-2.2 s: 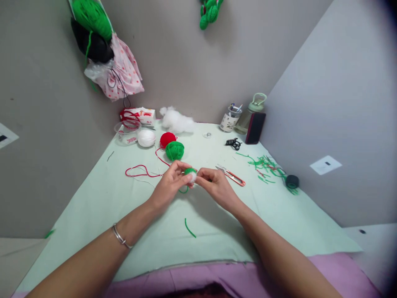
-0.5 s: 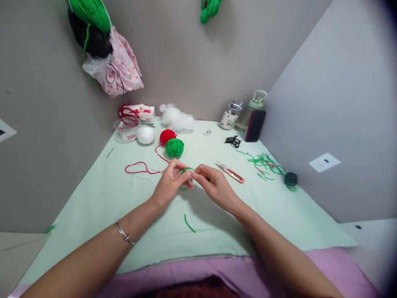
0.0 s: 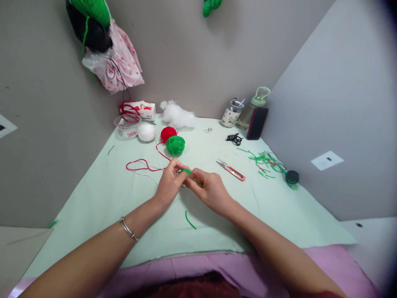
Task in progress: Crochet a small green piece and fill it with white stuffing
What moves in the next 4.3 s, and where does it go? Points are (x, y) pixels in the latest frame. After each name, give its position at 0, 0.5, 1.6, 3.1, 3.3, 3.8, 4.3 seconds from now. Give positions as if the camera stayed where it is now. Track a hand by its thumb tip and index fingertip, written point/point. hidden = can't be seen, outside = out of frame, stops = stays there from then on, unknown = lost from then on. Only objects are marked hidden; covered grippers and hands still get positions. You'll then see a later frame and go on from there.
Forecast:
small green crochet piece: (187, 173) (187, 170) (187, 167) (187, 167) (189, 164) (177, 157) (177, 155)
left hand: (191, 173)/(184, 170) (195, 170)/(185, 168) (192, 168)/(187, 164) (192, 167)/(183, 164) (195, 166)/(187, 162) (182, 157)/(175, 154) (182, 157)/(181, 149)
right hand: (188, 181)/(194, 188) (192, 175)/(193, 184) (188, 171)/(193, 179) (189, 172)/(192, 180) (192, 170)/(193, 178) (191, 173)/(186, 175) (206, 178)/(197, 175)

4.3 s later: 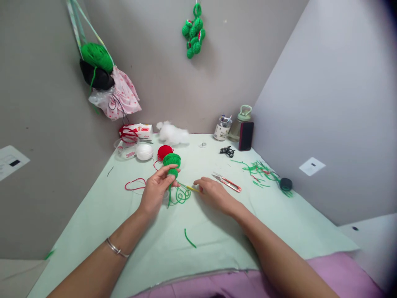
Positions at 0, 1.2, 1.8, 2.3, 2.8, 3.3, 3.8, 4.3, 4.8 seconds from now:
small green crochet piece: (173, 173) (175, 177) (177, 179) (179, 180) (182, 182) (180, 182) (179, 180) (180, 178) (183, 184)
yellow crochet hook: (194, 190) (197, 193) (196, 198) (198, 197) (201, 202) (198, 206) (211, 211) (208, 181) (207, 180)
left hand: (178, 174)/(177, 167) (182, 178)/(177, 172) (183, 181)/(179, 175) (185, 182)/(181, 176) (185, 182)/(185, 180) (184, 185)/(185, 180) (181, 184)/(182, 176) (184, 180)/(181, 174) (186, 184)/(186, 180)
right hand: (203, 193)/(194, 190) (191, 189)/(187, 194) (185, 192)/(187, 198) (187, 187)/(186, 195) (187, 190)/(188, 196) (184, 194)/(184, 201) (190, 204)/(185, 216) (195, 181)/(193, 175) (199, 175)/(202, 184)

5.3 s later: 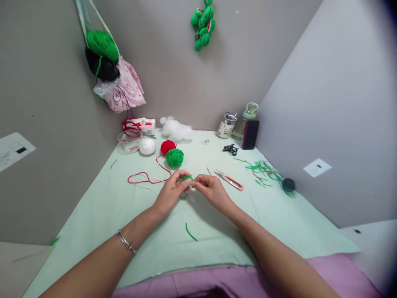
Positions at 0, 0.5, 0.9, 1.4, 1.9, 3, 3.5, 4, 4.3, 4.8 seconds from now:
yellow crochet hook: (210, 174) (210, 174) (210, 174) (210, 174) hidden (210, 178) (204, 183) (198, 192) (199, 190) (191, 191)
right hand: (189, 181)/(197, 191) (188, 190)/(188, 198) (191, 184)/(197, 191) (187, 191)/(190, 198) (193, 179)/(196, 184) (214, 180)/(209, 181) (198, 177)/(198, 182) (190, 185)/(187, 190) (192, 184)/(189, 187) (187, 191)/(187, 196)

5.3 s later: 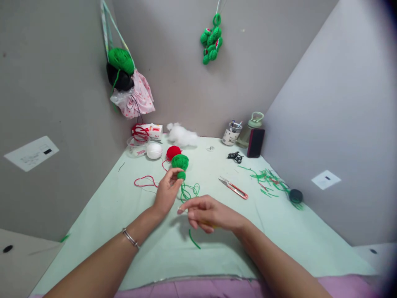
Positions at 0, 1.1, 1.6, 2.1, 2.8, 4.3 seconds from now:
small green crochet piece: (181, 176) (190, 191) (188, 187) (188, 187) (188, 186) (192, 180)
yellow crochet hook: (210, 225) (225, 199) stops
fluffy white stuffing tuft: hidden hidden hidden hidden (195, 173) (191, 187)
left hand: (183, 180)/(183, 173) (187, 195)/(192, 188) (191, 191)/(191, 186) (189, 190)/(189, 183) (191, 177)/(191, 173) (194, 187)/(194, 176)
right hand: (188, 210)/(181, 211) (169, 126)/(172, 122) (174, 121)/(177, 117) unknown

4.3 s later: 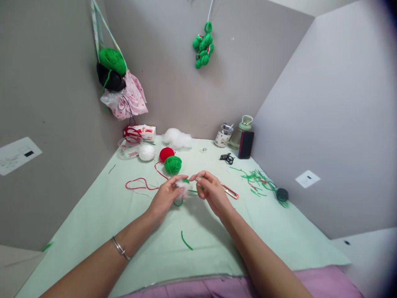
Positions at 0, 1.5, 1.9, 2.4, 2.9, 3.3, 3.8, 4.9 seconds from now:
fluffy white stuffing tuft: (184, 188) (180, 188) (178, 191) (178, 188) (187, 191) (181, 191) (182, 192) (182, 196)
left hand: (187, 188)/(187, 177) (186, 185)/(180, 181) (182, 187)/(181, 179) (183, 185)/(181, 182) (189, 185)/(186, 182) (186, 186)/(179, 183) stops
right hand: (195, 179)/(196, 182) (186, 187)/(185, 182) (183, 192)/(186, 194) (183, 189)/(187, 195) (187, 186)/(195, 194) (185, 190)/(187, 195) (186, 189)/(191, 194) (186, 193)/(190, 197)

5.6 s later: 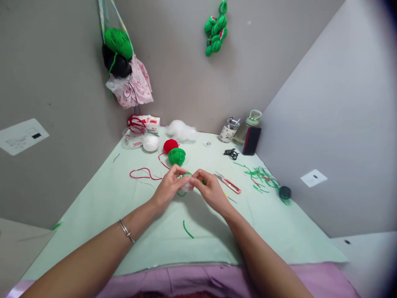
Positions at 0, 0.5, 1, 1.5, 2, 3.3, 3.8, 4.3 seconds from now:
left hand: (192, 176)/(185, 174) (184, 176)/(178, 176) (186, 176)/(179, 176) (190, 175)/(184, 176) (186, 180)/(182, 176) (189, 178)/(182, 172) (189, 177)/(185, 172) (185, 177)/(183, 174)
right hand: (190, 179)/(193, 185) (187, 181)/(190, 187) (187, 185)/(189, 188) (189, 179)/(194, 188) (184, 182)/(186, 193) (186, 177)/(189, 191) (186, 180)/(192, 190) (182, 182)/(185, 192)

